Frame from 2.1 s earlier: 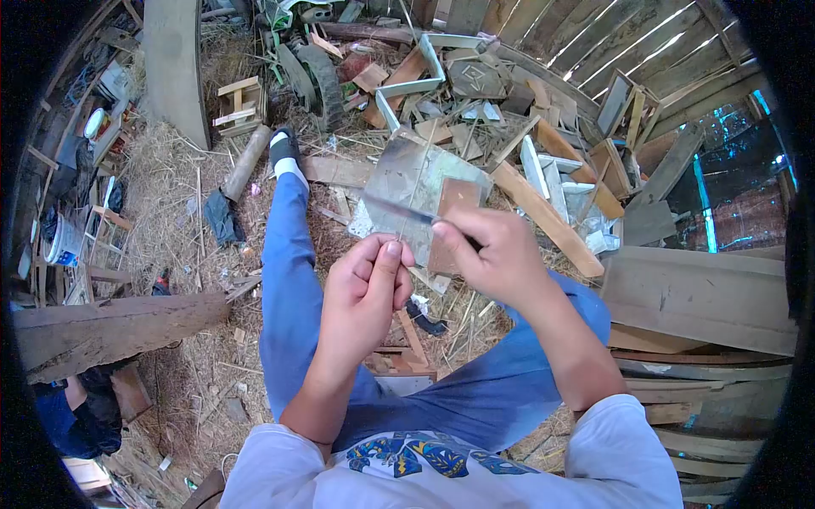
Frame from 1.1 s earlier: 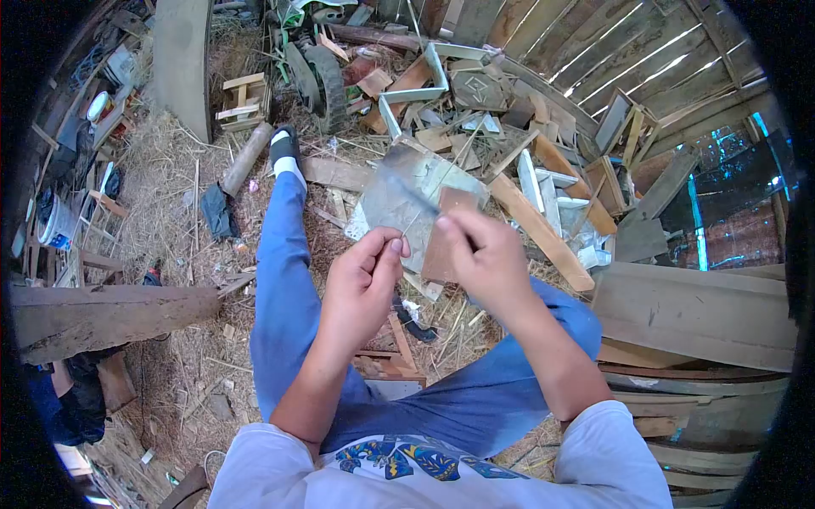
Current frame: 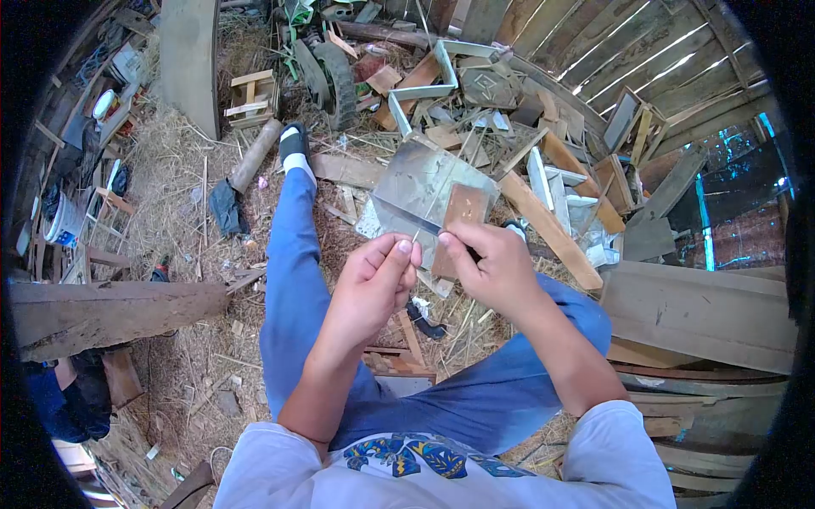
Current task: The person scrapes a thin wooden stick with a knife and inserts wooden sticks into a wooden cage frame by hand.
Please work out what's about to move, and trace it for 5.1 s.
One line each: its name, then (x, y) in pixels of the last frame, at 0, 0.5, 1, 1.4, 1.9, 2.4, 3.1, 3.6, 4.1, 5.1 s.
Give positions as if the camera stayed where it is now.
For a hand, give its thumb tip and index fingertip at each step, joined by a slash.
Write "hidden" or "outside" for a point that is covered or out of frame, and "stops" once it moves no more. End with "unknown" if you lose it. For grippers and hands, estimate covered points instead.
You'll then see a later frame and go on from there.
knife with black handle: (424, 224) (420, 236) (498, 176) (455, 214) (497, 191) (468, 209) (423, 237) (422, 246) (434, 243) (444, 239)
thin wooden stick: (436, 200) (432, 197) (407, 214) (387, 228) (462, 235) (433, 178) (441, 199) (448, 200) (447, 189) (470, 200)
left hand: (407, 241)/(419, 258) (405, 237)/(417, 255) (378, 212)/(389, 215) (354, 209)/(361, 205) (363, 209)/(369, 185) (404, 229)/(406, 235) (424, 246)/(428, 247) (428, 249)/(432, 252) (422, 248)/(423, 253) (445, 250)/(446, 253)
right hand: (443, 238)/(448, 239) (444, 239)/(446, 240) (493, 194)/(487, 213) (430, 250)/(442, 251) (474, 238)/(490, 232) (524, 201)/(519, 194) (452, 246)/(455, 239) (450, 254)/(454, 245) (456, 255)/(460, 244) (467, 248)/(474, 243)

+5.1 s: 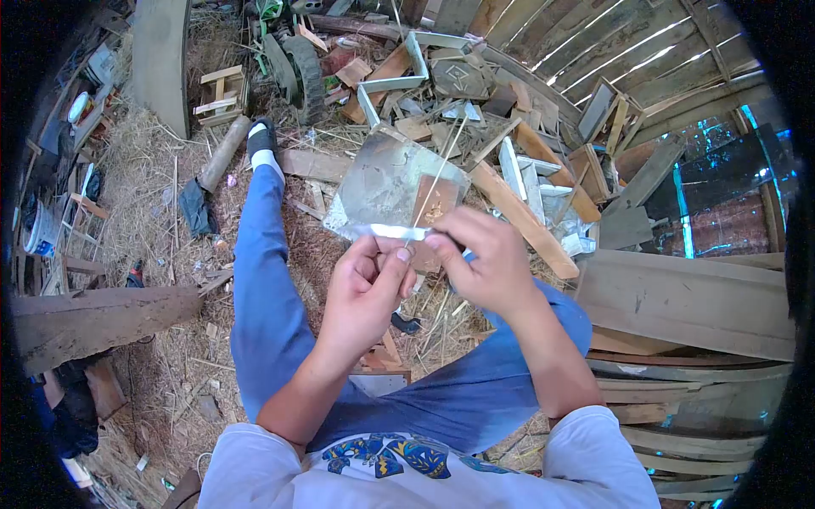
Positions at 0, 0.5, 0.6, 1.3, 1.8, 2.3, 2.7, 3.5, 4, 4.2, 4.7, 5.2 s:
knife with black handle: (405, 233) (396, 247) (411, 219) (400, 240) (470, 201) (526, 170) (404, 237) (482, 151) (477, 161) (467, 177) (477, 170) (475, 177)
thin wooden stick: (430, 191) (424, 187) (411, 192) (413, 188) (424, 197) (434, 200) (429, 193) (420, 196) (439, 216) (437, 221) (442, 219) (433, 217)
left hand: (405, 244)/(407, 248) (394, 250)/(398, 257) (388, 249)/(392, 256) (394, 247)/(392, 252) (402, 249)/(402, 255) (406, 253)/(404, 257) (402, 248)/(401, 251) (397, 248)/(395, 253) (420, 257)/(422, 265) (413, 254)/(420, 264) (414, 252)/(419, 265) (407, 252)/(412, 263)
right hand: (429, 242)/(437, 236) (420, 255)/(428, 247) (430, 229)/(440, 226) (420, 248)/(432, 242) (448, 218)/(459, 220) (519, 171)/(516, 181) (436, 233)/(448, 231) (476, 169)/(465, 191) (453, 189)/(446, 198) (451, 197)/(453, 203) (460, 202)/(455, 207) (468, 193)/(473, 202)

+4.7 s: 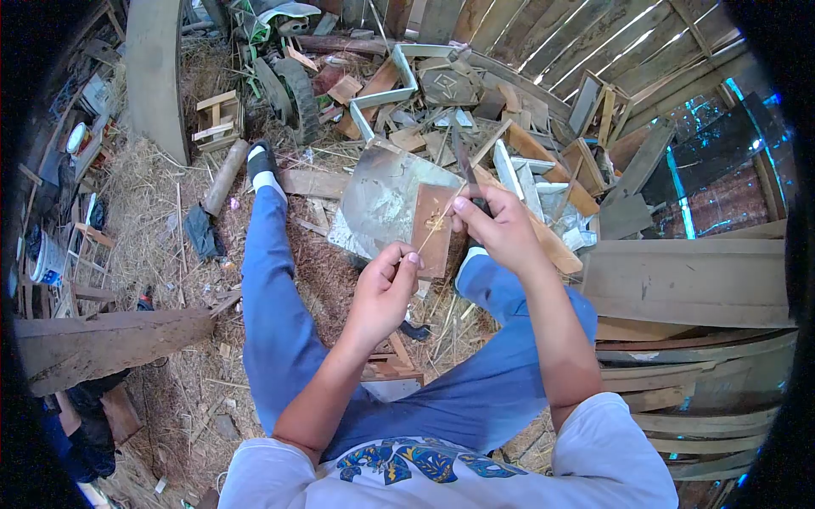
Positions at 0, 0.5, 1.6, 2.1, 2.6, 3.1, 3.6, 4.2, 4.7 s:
knife with black handle: (467, 172) (467, 179) (441, 181) (460, 162) (568, 214) (523, 322) stops
thin wooden stick: (439, 221) (431, 220) (422, 212) (427, 211) (496, 249) (521, 308) (521, 309) (509, 312) (483, 331)
left hand: (415, 254)/(421, 266) (409, 255)/(414, 265) (402, 251)/(410, 257) (405, 248)/(413, 259) (464, 290)/(467, 298) (488, 334)/(483, 344) (489, 337)/(485, 347) (473, 345)/(471, 354) (446, 359)/(444, 367)
right hand: (454, 203)/(450, 209) (461, 194)/(467, 203) (448, 201)/(454, 202) (474, 177)/(480, 186) (583, 239)/(580, 229) (537, 336)/(552, 335) stops

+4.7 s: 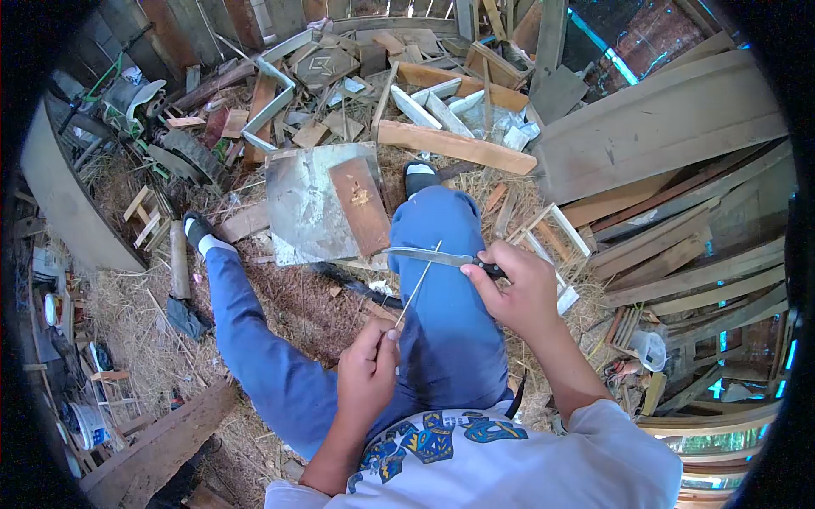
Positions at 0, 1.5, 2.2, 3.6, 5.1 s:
knife with black handle: (447, 258) (457, 262) (459, 268) (464, 266) (465, 271)
thin wooden stick: (418, 286) (420, 287) (442, 275) (432, 291) (438, 280)
left hand: (392, 332)/(395, 340) (396, 332)/(401, 340) (415, 321)/(418, 327) (403, 341)/(403, 342) (411, 329)/(412, 326)
right hand: (466, 269)/(488, 264) (477, 274)/(498, 271) (482, 280)/(501, 274) (483, 280)/(504, 280) (485, 285)/(504, 281)

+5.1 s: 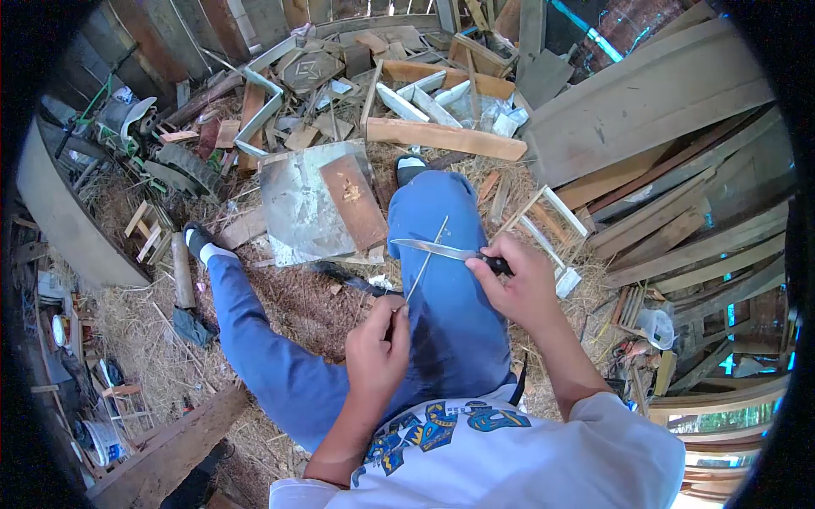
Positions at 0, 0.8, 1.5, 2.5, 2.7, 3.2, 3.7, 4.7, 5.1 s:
thin wooden stick: (425, 262) (418, 275) (429, 261) (428, 270) (440, 255) (432, 268) (408, 287) (426, 272) (409, 286)
left hand: (402, 313)/(402, 310) (392, 328)/(393, 324) (405, 311)/(403, 308) (399, 320)/(400, 316) (415, 305)/(416, 299) (406, 317)/(407, 313) (382, 339)/(384, 331) (404, 318)/(404, 323) (386, 331)/(386, 337)

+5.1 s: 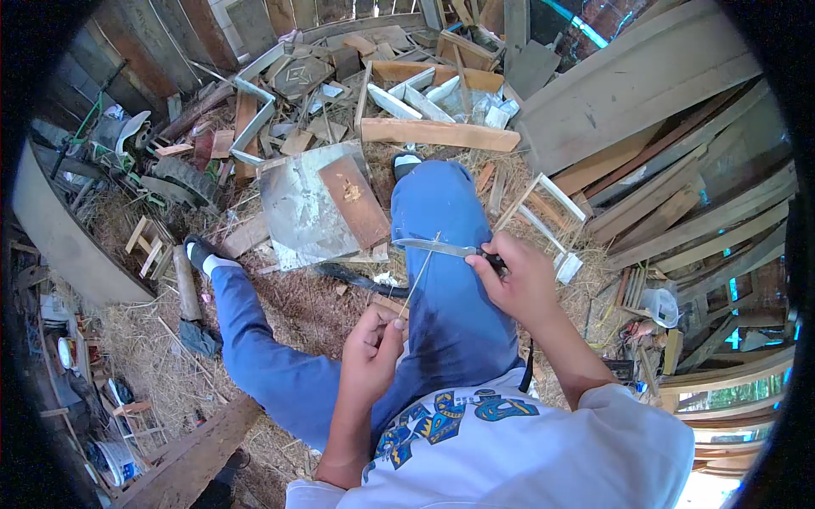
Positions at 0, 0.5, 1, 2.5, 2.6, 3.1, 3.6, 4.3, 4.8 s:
knife with black handle: (450, 249) (447, 249) (439, 250) (227, 115) (221, 100) (253, 161) (253, 187) (246, 185) (249, 180)
thin wooden stick: (419, 276) (420, 263) (412, 268) (279, 205) (267, 184) (253, 195) (234, 204) (239, 209) (250, 201)
left hand: (399, 322)/(400, 328) (401, 311)/(403, 317) (390, 312)/(392, 317) (288, 241)/(312, 237) (284, 228)/(302, 225) (258, 223)/(267, 221) (242, 236)/(252, 233) (244, 240)/(253, 239) (258, 238)/(265, 236)
right hand: (469, 259)/(492, 255) (464, 259)/(486, 253) (458, 261)/(483, 256) (251, 164)/(262, 167) (248, 136)/(253, 145) (279, 170)/(280, 163) (273, 192)/(273, 188) (268, 190)/(268, 185) (275, 197)/(277, 189)

